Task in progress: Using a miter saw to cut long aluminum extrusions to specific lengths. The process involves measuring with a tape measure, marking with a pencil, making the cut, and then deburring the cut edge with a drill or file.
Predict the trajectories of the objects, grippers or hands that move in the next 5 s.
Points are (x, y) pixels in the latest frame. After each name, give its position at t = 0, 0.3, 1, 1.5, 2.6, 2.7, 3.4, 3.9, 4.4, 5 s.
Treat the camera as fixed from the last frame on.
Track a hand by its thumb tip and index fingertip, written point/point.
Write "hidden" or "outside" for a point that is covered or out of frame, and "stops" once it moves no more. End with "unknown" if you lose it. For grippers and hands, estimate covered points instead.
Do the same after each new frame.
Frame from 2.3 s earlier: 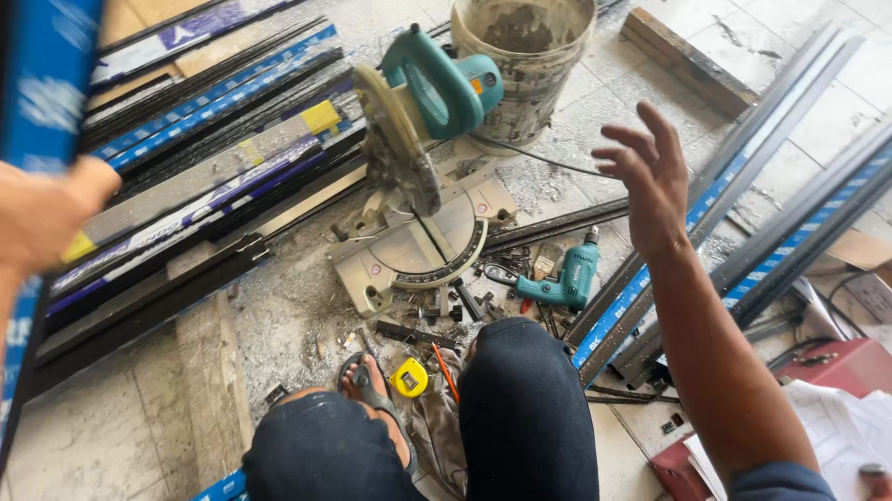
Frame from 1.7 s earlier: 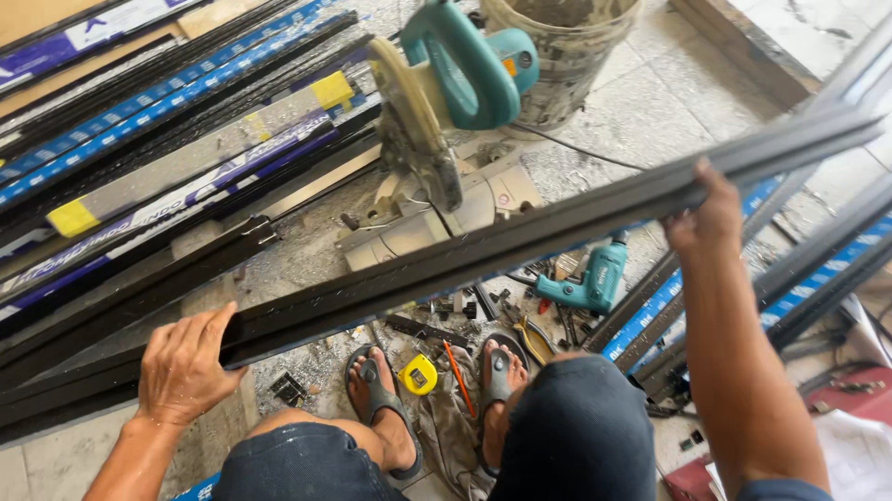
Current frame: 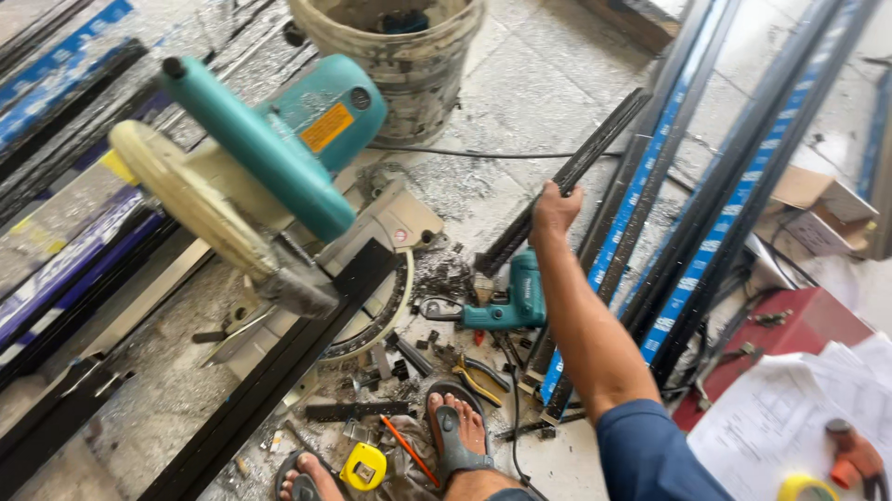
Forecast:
long black aluminum extrusion with blue film: (272, 376) (269, 389) (269, 389) outside outside outside outside outside outside outside
short narrow black aluminum strip: (563, 181) (654, 265) (655, 414) hidden hidden hidden hidden hidden hidden hidden
yellow tape measure: (364, 466) (364, 466) (364, 466) (364, 466) (364, 466) (364, 466) (361, 474) (316, 433) (285, 446) (275, 454)
orange pencil: (410, 449) (410, 449) (410, 449) (410, 449) (410, 449) (408, 448) (383, 386) (388, 343) (374, 345) (356, 348)
right hand: (553, 188)/(580, 190) (635, 262)/(677, 256) (668, 405)/(679, 384) (496, 347)/(490, 331) (407, 437)/(404, 422) (407, 446)/(402, 427) (379, 410)/(371, 399) (378, 369)/(368, 355) (362, 307)/(362, 298) (345, 339)/(325, 334)

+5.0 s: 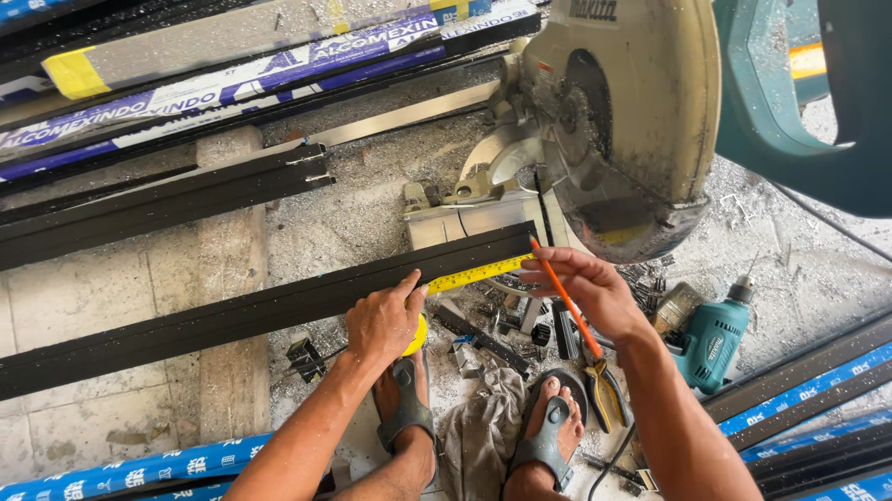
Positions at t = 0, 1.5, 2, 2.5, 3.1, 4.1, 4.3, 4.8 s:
long black aluminum extrusion with blue film: (270, 309) (265, 310) (264, 310) (263, 309) (266, 312) (272, 292) (272, 278) (255, 279)
yellow tape measure: (414, 334) (412, 333) (412, 334) (411, 334) (466, 398) (459, 412) stops
orange pencil: (566, 299) (571, 258) (571, 262) (579, 261) (493, 420) stops
teal and beige miter saw: (634, 125) (634, 125) (634, 125) (634, 125) (634, 125) (635, 104) (637, 103) (629, 168)
left hand: (423, 299)/(418, 284) (422, 297)/(417, 283) (422, 297)/(418, 282) (421, 298)/(417, 282) (488, 365)/(480, 347) (432, 290)/(396, 212) (429, 284)/(402, 216) (432, 277)/(403, 215)
right hand: (555, 283)/(535, 264) (526, 269)/(518, 264) (524, 270)/(516, 263) (529, 268)/(521, 262) (523, 408)/(501, 388) (808, 82)/outside (813, 94)/outside (736, 263)/(835, 118)

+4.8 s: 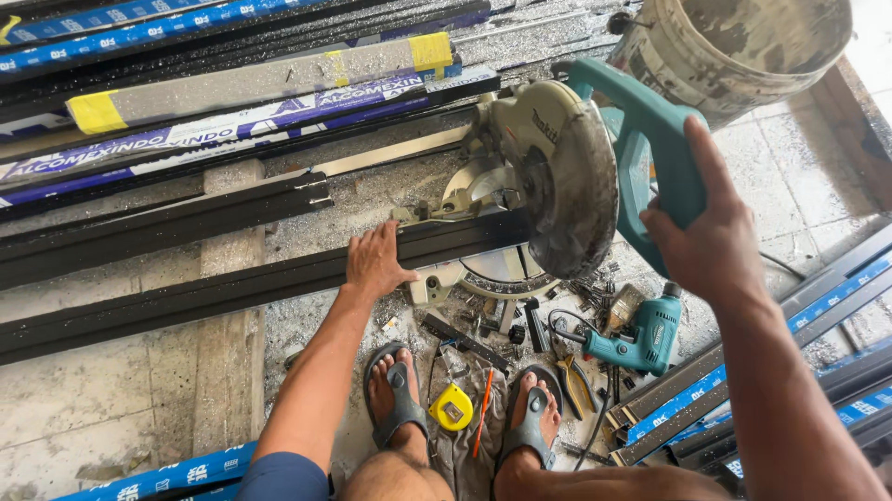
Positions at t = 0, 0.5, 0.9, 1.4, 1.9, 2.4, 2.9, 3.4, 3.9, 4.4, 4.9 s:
teal and beige miter saw: (578, 178) (573, 190) (567, 193) stops
right hand: (653, 223)/(693, 127) (640, 252)/(688, 178) (636, 260)/(685, 192) (635, 262)/(684, 195) (636, 262)/(684, 195) (636, 263)/(683, 197) (634, 266)/(682, 200) (633, 268)/(680, 205) (631, 270)/(681, 210) stops

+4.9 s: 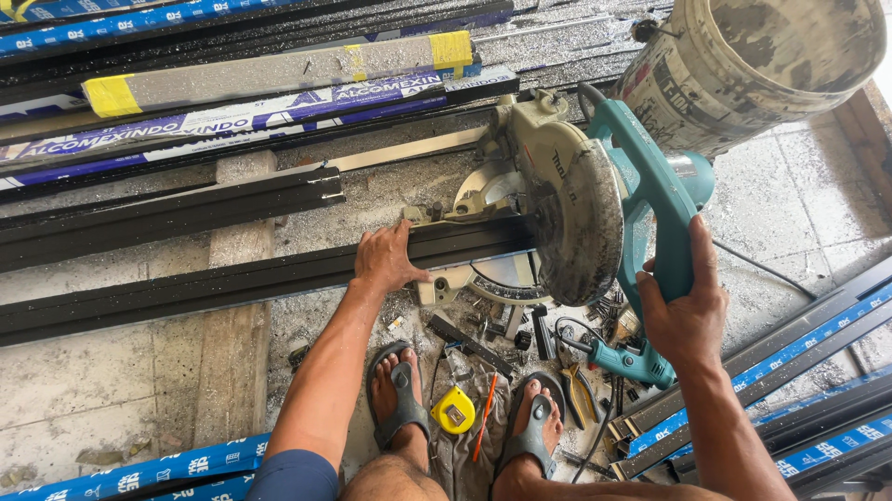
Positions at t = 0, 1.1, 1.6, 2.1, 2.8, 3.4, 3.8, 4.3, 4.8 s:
long black aluminum extrusion with blue film: (270, 277) (272, 276) (269, 277) (267, 277) (266, 278) (264, 278) (264, 277) (287, 276) (312, 265)
teal and beige miter saw: (583, 202) (584, 197) (584, 198) (583, 200) (581, 203) (581, 204) (581, 204) (594, 161) (584, 177)
right hand: (648, 283)/(701, 226) (659, 269)/(710, 201) (657, 274)/(708, 208) (652, 278)/(705, 216) (647, 283)/(699, 227) (645, 285)/(698, 230) (647, 284)/(698, 227) (702, 128)/(728, 118) (786, 169)/(810, 178)

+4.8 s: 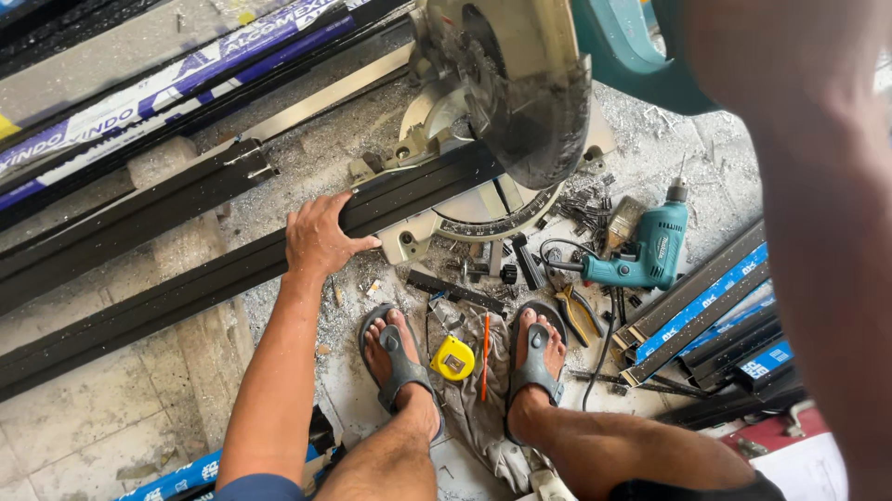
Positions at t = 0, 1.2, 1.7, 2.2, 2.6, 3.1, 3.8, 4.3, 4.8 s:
long black aluminum extrusion with blue film: (254, 264) (288, 319) (292, 325) (305, 333) (293, 338) (300, 315) (309, 332) (319, 334) (310, 330)
teal and beige miter saw: (530, 84) (532, 61) stops
pliers with yellow and black handles: (574, 308) (567, 284) (561, 276) (564, 276) (563, 281) (586, 284) (551, 283) (554, 280) (559, 271)
left hand: (379, 250)/(350, 202) (401, 298)/(371, 270) (403, 310)/(380, 275) (391, 314)/(391, 292) (401, 317)/(386, 284) (394, 306)/(385, 297) (401, 315)/(386, 280) (408, 327)/(391, 309) (403, 318)/(394, 297)
right hand: (774, 12)/(805, 18) (571, 336)/(569, 310) (563, 325)/(561, 313) (559, 316)/(558, 304) (560, 320)/(561, 311) (576, 329)/(572, 315) (553, 326)/(550, 319) (552, 331)/(547, 319) (553, 317)/(554, 306)

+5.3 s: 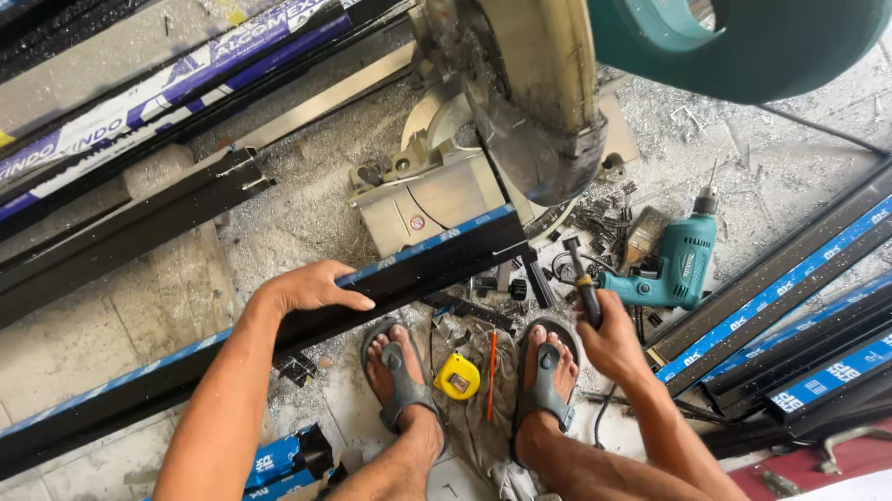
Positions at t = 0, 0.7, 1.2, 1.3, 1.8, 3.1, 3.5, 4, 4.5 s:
long black aluminum extrusion with blue film: (265, 341) (227, 346) (220, 346) (220, 347) (225, 343) (231, 342) (238, 342) (229, 346) (210, 353)
orange pencil: (492, 376) (492, 376) (492, 376) (492, 376) (490, 389) (563, 304) (534, 303) (481, 295) (452, 289)
pliers with yellow and black handles: (585, 285) (584, 310) stops
small black aluminum offcut with blue film: (452, 334) (452, 334) (469, 283) (464, 269) (444, 247) (450, 248) (453, 247) (450, 245) (443, 242)
left hand: (372, 316)/(364, 310) (403, 309)/(366, 257) (462, 323)/(462, 264) (473, 303)/(464, 250) (461, 276)/(441, 226) (460, 279)/(442, 222) (462, 276)/(441, 219) (456, 277)/(438, 220) (448, 267)/(437, 219)
right hand: (583, 337)/(582, 325) (485, 352)/(448, 328) (479, 278)/(479, 264) (476, 245)/(482, 258) (504, 379)/(479, 371) (523, 308)/(519, 302) (505, 292)/(493, 284) (463, 288)/(457, 281) (445, 280)/(441, 275)

